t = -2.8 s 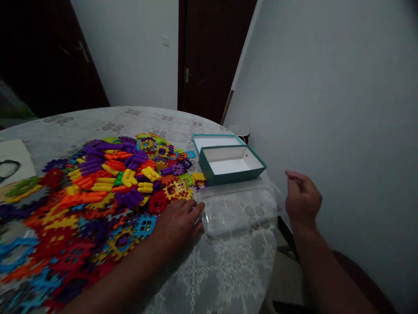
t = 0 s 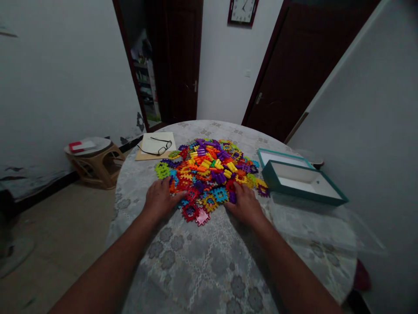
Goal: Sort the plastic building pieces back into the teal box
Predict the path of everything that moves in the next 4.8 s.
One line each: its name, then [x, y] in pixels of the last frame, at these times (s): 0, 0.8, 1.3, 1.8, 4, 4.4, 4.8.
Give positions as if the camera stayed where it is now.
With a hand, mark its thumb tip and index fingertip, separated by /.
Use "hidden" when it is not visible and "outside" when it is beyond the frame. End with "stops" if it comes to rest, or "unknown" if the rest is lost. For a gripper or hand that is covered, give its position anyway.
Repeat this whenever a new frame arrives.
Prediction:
handful of mixed plastic pieces: hidden [224, 181] [225, 173] [212, 162] hidden hidden hidden
left hand: [183, 191]/[171, 178] [222, 176]/[214, 166] [226, 175]/[222, 166] [208, 164]/[208, 160] [215, 170]/[208, 162] [221, 161]/[217, 157] [217, 161]/[217, 155]
right hand: [227, 202]/[235, 183] [227, 192]/[233, 174] [222, 183]/[228, 170] [211, 168]/[214, 158] [222, 161]/[222, 167] [222, 158]/[219, 161] [222, 151]/[222, 153]

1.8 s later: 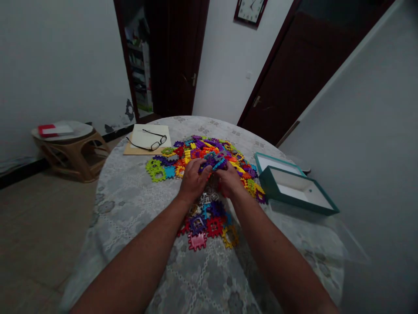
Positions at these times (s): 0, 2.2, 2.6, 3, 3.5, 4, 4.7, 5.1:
handful of mixed plastic pieces: hidden [216, 172] [219, 165] [218, 165] [214, 184] [214, 184] hidden hidden
left hand: [209, 166]/[208, 161] [214, 173]/[207, 164] [221, 164]/[217, 159] [218, 163]/[218, 157] [198, 182]/[208, 173] [193, 266]/[202, 218] [209, 186]/[210, 170] [222, 187]/[220, 168]
right hand: [212, 171]/[215, 160] [222, 164]/[221, 169] [223, 160]/[219, 163] [225, 153]/[223, 155] [227, 165]/[223, 163] [217, 273]/[209, 237] [227, 181]/[224, 171] [224, 210]/[230, 187]

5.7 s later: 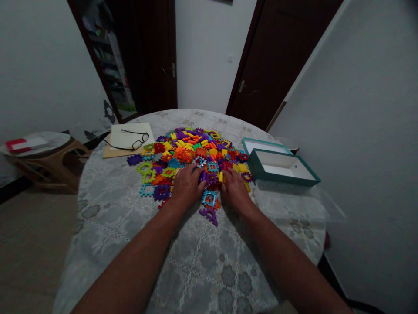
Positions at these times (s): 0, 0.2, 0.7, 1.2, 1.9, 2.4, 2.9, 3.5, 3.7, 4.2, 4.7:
light blue square frame piece: [209, 199] [209, 199] [209, 198] [212, 187] [199, 175] [198, 174] [199, 176] [200, 177] [202, 179] hidden hidden
orange square piece: hidden hidden hidden [213, 200] [211, 200] [211, 199] [214, 199] [217, 187] [213, 186] [207, 186] [191, 174]
left hand: [204, 181]/[204, 171] [195, 175]/[195, 167] [185, 170]/[188, 169] [204, 184]/[206, 179] [196, 175]/[196, 173] [197, 176]/[195, 173] [196, 178]/[199, 172] [199, 177]/[201, 172] [203, 181]/[206, 177] [208, 189]/[212, 182] [192, 171]/[192, 164]
right hand: [225, 183]/[221, 170] [224, 179]/[223, 166] [211, 198]/[211, 190] [214, 187]/[211, 185] [216, 202]/[212, 197] [216, 198]/[215, 199] [215, 204]/[217, 203] [222, 188]/[219, 190] [219, 183]/[213, 181] [212, 185]/[209, 185] [211, 187]/[210, 175]

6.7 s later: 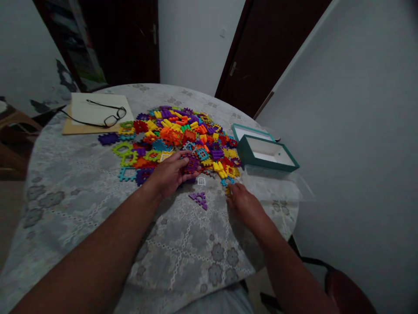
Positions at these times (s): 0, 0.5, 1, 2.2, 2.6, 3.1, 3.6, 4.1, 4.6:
yellow square frame piece: [230, 191] [210, 181] hidden hidden hidden hidden hidden hidden hidden
stack of flat square pieces: hidden hidden hidden [202, 177] [203, 175] [206, 185] [207, 183] [210, 179] [211, 184]
right hand: [231, 197]/[227, 186] [212, 188]/[212, 172] [208, 182]/[206, 170] [205, 191]/[201, 186] [203, 189]/[199, 186] [207, 190]/[203, 175] [206, 192]/[204, 174] [210, 187]/[212, 169] [207, 192]/[208, 172]

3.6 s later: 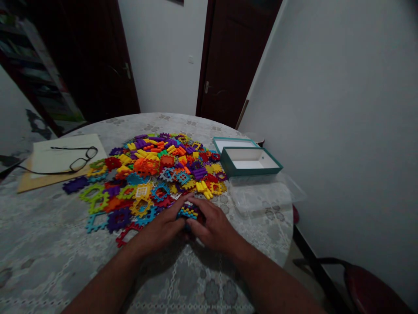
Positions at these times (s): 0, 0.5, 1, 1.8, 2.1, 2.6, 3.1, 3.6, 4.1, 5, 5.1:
stack of flat square pieces: [189, 212] [192, 207] [192, 212] [189, 211] [189, 212] [217, 191] [234, 159] hidden hidden hidden hidden
yellow ridged block: hidden hidden hidden hidden hidden [209, 188] [209, 188] [209, 188] [209, 188] [199, 200] [200, 198]
left hand: [189, 224]/[194, 199] [190, 202]/[195, 201] [192, 204]/[196, 206] [189, 202]/[193, 205] [189, 200]/[193, 205] [190, 202]/[194, 204] [197, 213]/[196, 211] [198, 215]/[197, 213] [182, 198]/[181, 198] [177, 199]/[180, 196] [179, 202]/[181, 198]
right hand: [189, 222]/[185, 202] [192, 216]/[191, 195] [191, 222]/[187, 199] [190, 220]/[187, 202] [189, 221]/[186, 204] [217, 194]/[218, 184] [232, 160]/[234, 161] [225, 155]/[228, 159] [226, 159]/[217, 157] [205, 189]/[202, 191] [204, 192]/[202, 191]

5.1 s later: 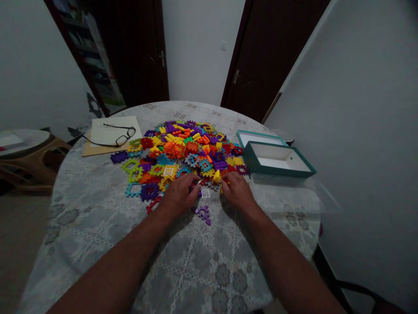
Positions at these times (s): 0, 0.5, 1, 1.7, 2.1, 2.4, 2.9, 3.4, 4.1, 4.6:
purple ridged block: [199, 194] [199, 192] [200, 188] [202, 185] [207, 187] [208, 189] [208, 186] [212, 189] [216, 192] [211, 190]
yellow ridged block: [223, 186] [222, 185] [219, 177] [211, 181] [208, 184] [205, 186] [208, 182] [205, 197] [192, 209] [193, 205]
left hand: [200, 186]/[202, 183] [198, 197]/[202, 184] [202, 190]/[202, 177] [202, 188]/[206, 180] [207, 189]/[208, 183] [208, 193]/[207, 184] [211, 188]/[211, 182] [214, 194]/[215, 188] [215, 198]/[212, 193] [214, 192]/[209, 189]
right hand: [224, 181]/[221, 181] [226, 188]/[221, 185] [227, 181]/[219, 172] [221, 183]/[214, 175] [208, 191]/[206, 185] [202, 197]/[197, 183] [209, 180]/[206, 176] [224, 172]/[211, 178] [221, 173]/[209, 176] [209, 178]/[206, 177]

